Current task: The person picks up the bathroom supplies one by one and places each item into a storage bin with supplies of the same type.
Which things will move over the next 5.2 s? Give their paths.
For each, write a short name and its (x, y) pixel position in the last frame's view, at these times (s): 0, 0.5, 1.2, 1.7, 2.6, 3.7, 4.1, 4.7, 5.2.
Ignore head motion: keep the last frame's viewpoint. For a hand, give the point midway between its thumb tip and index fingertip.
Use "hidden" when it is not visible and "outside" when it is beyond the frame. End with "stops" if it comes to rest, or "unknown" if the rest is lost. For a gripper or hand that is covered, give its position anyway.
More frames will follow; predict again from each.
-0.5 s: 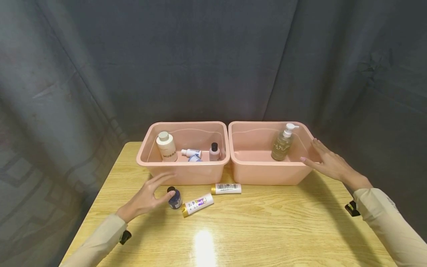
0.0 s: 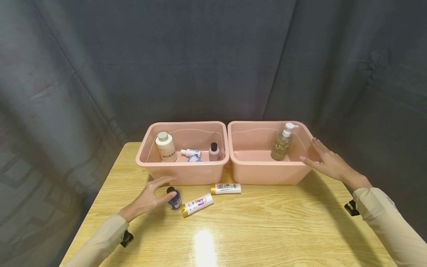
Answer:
small blue bottle with black cap: (174, 199) (174, 199) (174, 199) (174, 199) (176, 193) (184, 186) (187, 185) (193, 183) (201, 178)
left hand: (176, 188) (175, 190) (176, 193) (176, 193) (173, 184) (181, 178) (183, 177) (189, 173) (197, 168)

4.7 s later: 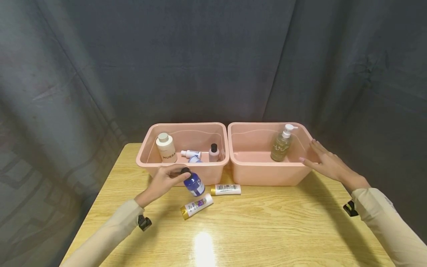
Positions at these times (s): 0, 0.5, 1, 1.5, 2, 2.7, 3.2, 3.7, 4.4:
small blue bottle with black cap: (193, 183) (201, 178) (208, 170) (213, 164) (220, 158) (237, 148) (246, 144) (251, 138) (250, 135)
left hand: (189, 173) (197, 168) (202, 159) (205, 152) (214, 146) (230, 135) (241, 130) (247, 125) (246, 122)

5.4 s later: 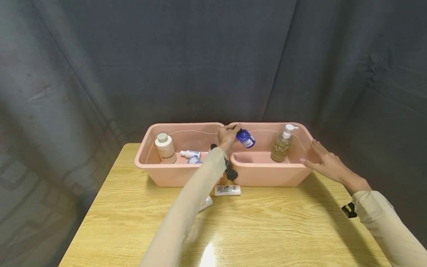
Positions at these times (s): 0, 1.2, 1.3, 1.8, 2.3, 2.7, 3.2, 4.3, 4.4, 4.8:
small blue bottle with black cap: (245, 138) (261, 159) stops

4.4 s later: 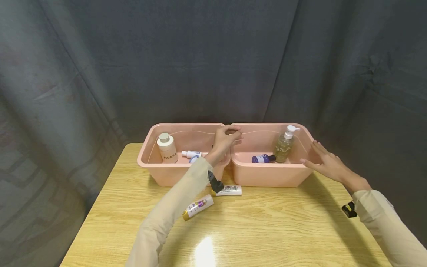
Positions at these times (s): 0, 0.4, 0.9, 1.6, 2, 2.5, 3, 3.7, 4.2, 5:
left hand: (244, 131) (244, 134) (244, 138) (244, 150) (246, 156) (244, 162) (241, 167) (238, 174) (234, 183) (223, 188)

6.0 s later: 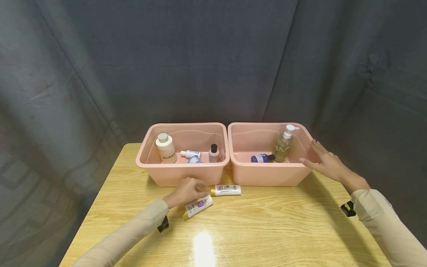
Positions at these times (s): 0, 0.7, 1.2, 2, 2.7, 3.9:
white tube with purple label and gold cap: (197, 207) (197, 207) (198, 208) (200, 207) (199, 207) (204, 201)
left hand: (210, 193) (208, 199) (209, 202) (211, 205) (209, 202) (214, 194)

